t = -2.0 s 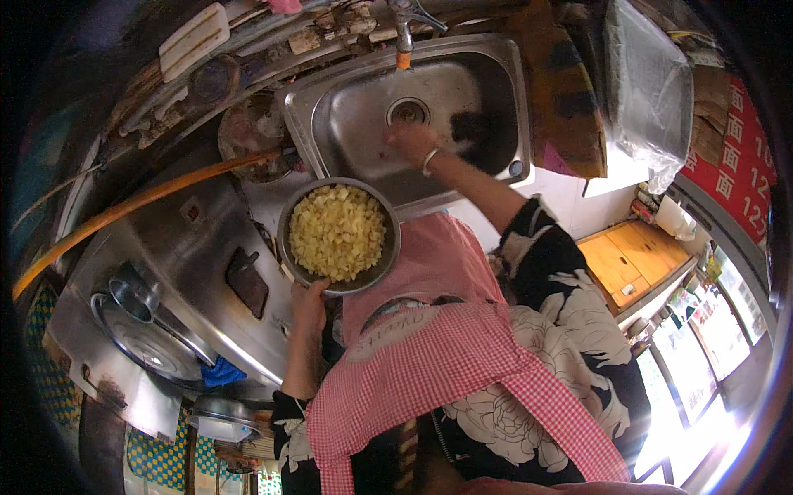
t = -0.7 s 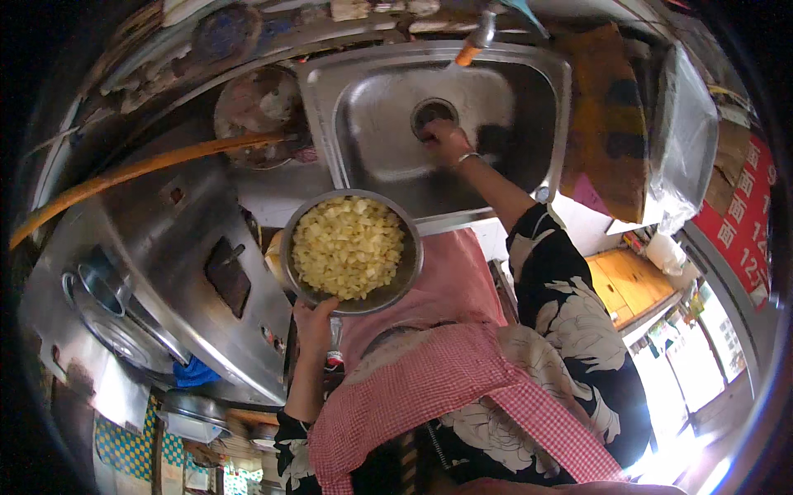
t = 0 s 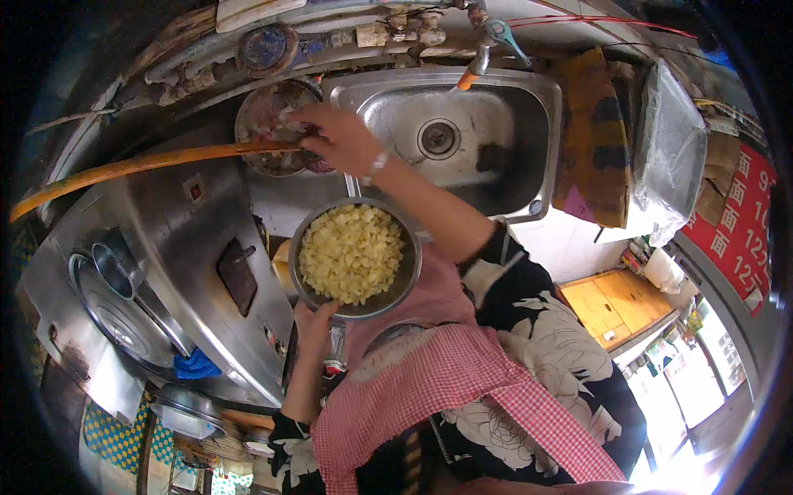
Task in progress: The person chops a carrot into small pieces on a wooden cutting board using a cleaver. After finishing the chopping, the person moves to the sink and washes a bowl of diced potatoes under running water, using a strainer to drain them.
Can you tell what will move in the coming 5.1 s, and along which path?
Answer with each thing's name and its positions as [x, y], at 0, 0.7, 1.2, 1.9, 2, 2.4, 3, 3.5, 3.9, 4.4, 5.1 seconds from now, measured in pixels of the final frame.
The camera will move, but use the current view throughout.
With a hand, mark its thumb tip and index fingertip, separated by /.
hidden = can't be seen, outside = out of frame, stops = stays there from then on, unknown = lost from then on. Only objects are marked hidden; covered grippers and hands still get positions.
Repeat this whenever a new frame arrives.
round steel bowl: [354, 257] [371, 213] [418, 179] [436, 137] [437, 133] [457, 126] [457, 126] [457, 126] [443, 130] [437, 134] [442, 128]
diced potatoes: [351, 254] [381, 203] [424, 172] [440, 131] [442, 128] [478, 117] [478, 117] [478, 117] [451, 122] [436, 130] [436, 134]
left hand: [332, 301]/[324, 285] [333, 266]/[320, 250] [386, 226]/[376, 210] [410, 169]/[404, 164] [411, 163]/[403, 161] [396, 105]/[413, 109] [404, 114]/[436, 113] [410, 102]/[427, 101] [397, 128]/[387, 117] [401, 165]/[393, 158] [365, 166]/[365, 170]
right hand: [305, 137]/[296, 115] [433, 163]/[424, 158] [464, 130]/[465, 126] [454, 129]/[453, 123] [455, 125]/[454, 118] [423, 108]/[417, 105] [420, 105]/[428, 96] [420, 114]/[421, 107] [445, 140]/[455, 117] [450, 166]/[439, 145] [462, 72]/[449, 71]

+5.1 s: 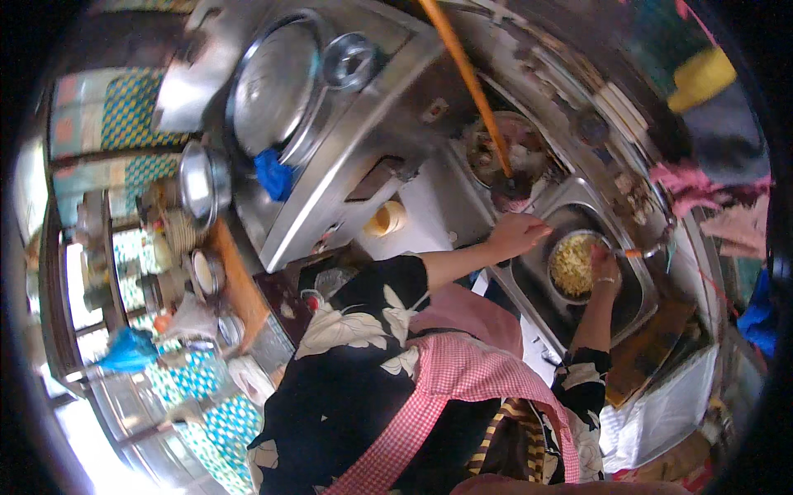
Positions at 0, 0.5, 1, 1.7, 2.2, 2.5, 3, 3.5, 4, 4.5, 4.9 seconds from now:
round steel bowl: [579, 266] [581, 267] [581, 267] [581, 267] [581, 267] [581, 267] [581, 267] [581, 267] [576, 266] [567, 286] [564, 258]
wire strainer with wooden handle: hidden [155, 202] [155, 202] [139, 201] [126, 81] [229, 150] [650, 371] [597, 339] [583, 341] [602, 340] [579, 297]
diced potatoes: [574, 265] [580, 267] [580, 267] [580, 267] [580, 267] [580, 267] [580, 267] [580, 267] [576, 266] [567, 284] [563, 258]
left hand: [545, 232]/[538, 234] [317, 179]/[309, 168] [231, 183]/[227, 179] [171, 196]/[173, 202] [222, 168]/[221, 151] [358, 247]/[369, 220] [494, 313]/[502, 305] [541, 248]/[540, 225] [543, 243]/[543, 236] [525, 254]/[527, 245] [510, 227]/[514, 213]
right hand: [613, 253]/[608, 245] [608, 278]/[619, 273] [597, 244]/[602, 234] [590, 213]/[603, 201] [485, 167]/[501, 140] [407, 217]/[441, 184] [531, 409]/[547, 412] [504, 397]/[519, 400] [494, 390]/[504, 393] [509, 380]/[520, 383] [500, 338]/[500, 336]

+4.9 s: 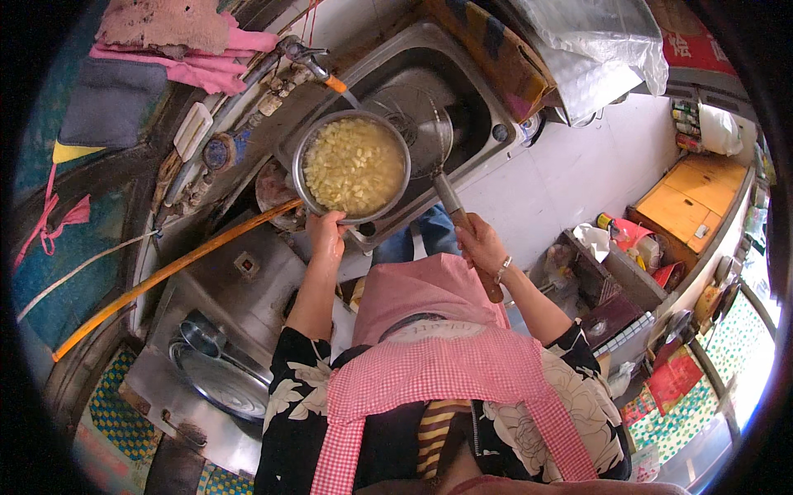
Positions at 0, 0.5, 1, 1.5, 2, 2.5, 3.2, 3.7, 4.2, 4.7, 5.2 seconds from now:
round steel bowl: [351, 167] [319, 170] [307, 167] [312, 164] [363, 147] [371, 141] [372, 140] [373, 140] [373, 139] [350, 147] [314, 150]
wire strainer with wooden handle: [411, 134] [370, 154] [372, 158] [380, 159] [444, 122] [451, 113] [448, 113] [448, 112] [445, 113] [414, 139] [380, 151]
diced potatoes: [353, 166] [326, 168] [316, 165] [325, 160] [374, 145] [376, 138] [374, 139] [375, 138] [375, 138] [354, 147] [336, 150]
left hand: [339, 211]/[329, 203] [316, 214]/[297, 203] [304, 212]/[280, 200] [311, 210]/[289, 199] [359, 183]/[353, 179] [371, 176]/[364, 171] [370, 175]/[364, 171] [370, 176]/[362, 170] [369, 177]/[361, 171] [348, 192]/[336, 185] [314, 200]/[283, 192]
right hand: [457, 231]/[458, 228] [427, 240]/[432, 242] [430, 243]/[434, 244] [438, 245]/[438, 243] [489, 223]/[490, 218] [492, 218]/[493, 212] [490, 215]/[492, 208] [490, 216]/[492, 209] [488, 216]/[488, 210] [463, 233]/[463, 230] [439, 240]/[442, 239]

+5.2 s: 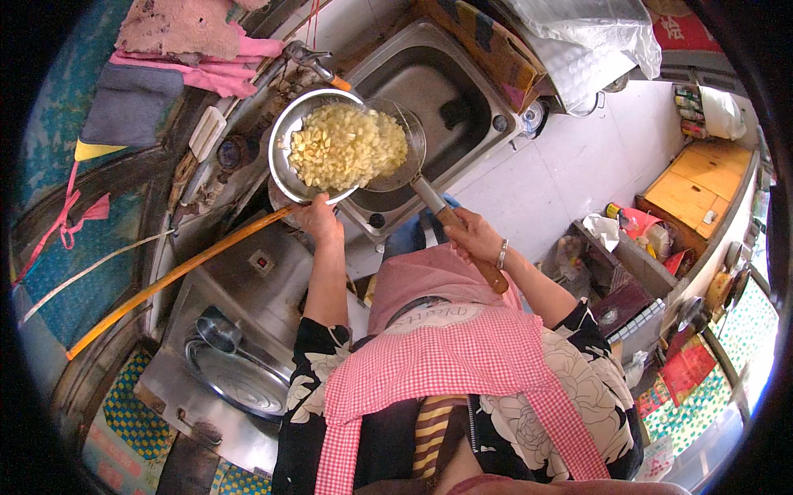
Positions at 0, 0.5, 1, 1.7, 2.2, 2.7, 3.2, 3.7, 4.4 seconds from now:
round steel bowl: [322, 146] [314, 142] [332, 158] [386, 131] [387, 131] [385, 132] [381, 138] [375, 140] [324, 156]
wire strainer with wooden handle: [384, 145] [389, 147] [439, 120] [443, 132] [444, 127] [443, 126] [444, 124] [445, 125] [429, 127]
diced potatoes: [343, 146] [335, 141] [438, 119] [440, 131] [440, 126] [440, 125] [442, 123] [442, 126] [423, 129]
left hand: [324, 195]/[295, 189] [318, 190]/[295, 182] [336, 202]/[322, 200] [386, 164]/[381, 163] [385, 164]/[375, 163] [385, 165]/[374, 160] [382, 169]/[374, 168] [378, 174]/[369, 172] [332, 204]/[311, 194]
right hand: [445, 229]/[448, 228] [448, 230]/[449, 226] [496, 226]/[495, 221] [502, 237]/[502, 230] [503, 232]/[501, 226] [502, 230]/[501, 224] [504, 229]/[502, 221] [505, 232]/[503, 225] [491, 232]/[489, 227]

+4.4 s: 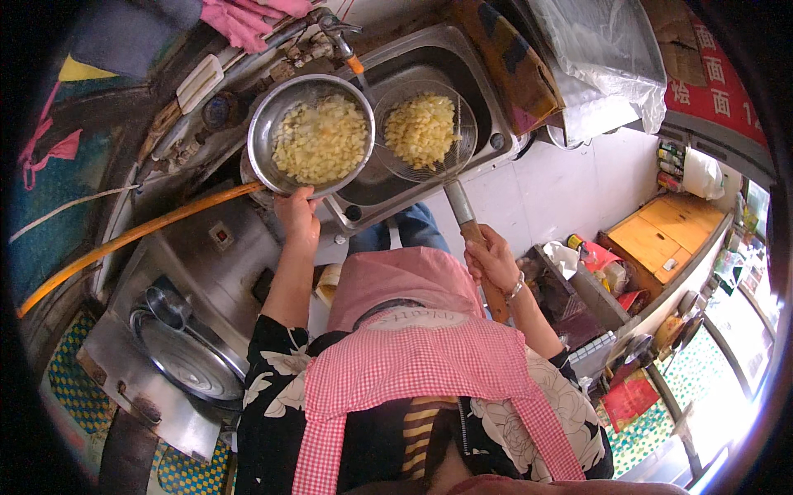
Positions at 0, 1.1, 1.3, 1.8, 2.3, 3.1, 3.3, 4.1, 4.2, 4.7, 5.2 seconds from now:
round steel bowl: [311, 136] [337, 108] [287, 112] [331, 150] [372, 141] [379, 127] stops
wire strainer with wooden handle: [426, 130] [387, 141] [390, 137] [409, 123] [376, 145] [429, 104] [433, 107] stops
diced potatoes: [420, 130] [379, 138] [381, 134] [403, 119] [375, 145] [380, 125] stops
left hand: [309, 187]/[289, 173] [307, 153]/[288, 136] [292, 164]/[275, 161] [323, 195]/[306, 181] [359, 174]/[356, 168] [359, 153]/[346, 148] [381, 151]/[380, 131] [387, 140]/[397, 121] [392, 146]/[403, 131] [368, 145]/[373, 126] [372, 144]/[375, 127]
right hand: [467, 244]/[465, 239] [436, 238]/[434, 233] [440, 242]/[438, 233] [466, 253]/[467, 234] [460, 241]/[459, 211] [460, 234]/[465, 214] [460, 236]/[466, 216] [465, 243]/[472, 225] stops

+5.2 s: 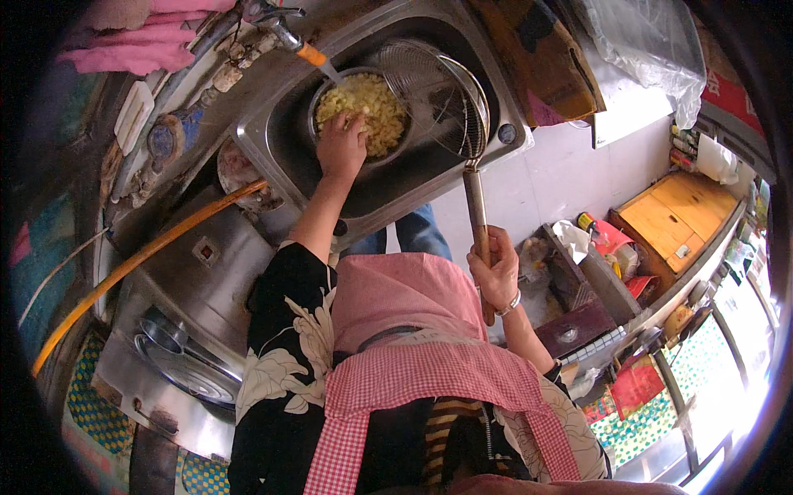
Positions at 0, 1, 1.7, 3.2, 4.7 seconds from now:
round steel bowl: [361, 116] [361, 117] [373, 115] [276, 161] [321, 130]
wire strainer with wooden handle: [434, 98] [441, 96] [462, 88] [343, 145] [449, 107]
diced potatoes: [362, 114] [362, 117] [373, 114] [286, 156] [331, 129]
left hand: [359, 135]/[362, 115] [327, 121]/[311, 111] [347, 149]/[343, 139] [273, 218]/[249, 199] [315, 176]/[301, 168]
right hand: [471, 257]/[478, 233] [472, 254]/[480, 229] [482, 255]/[493, 232] [421, 272]/[414, 262] [495, 285]/[489, 267]

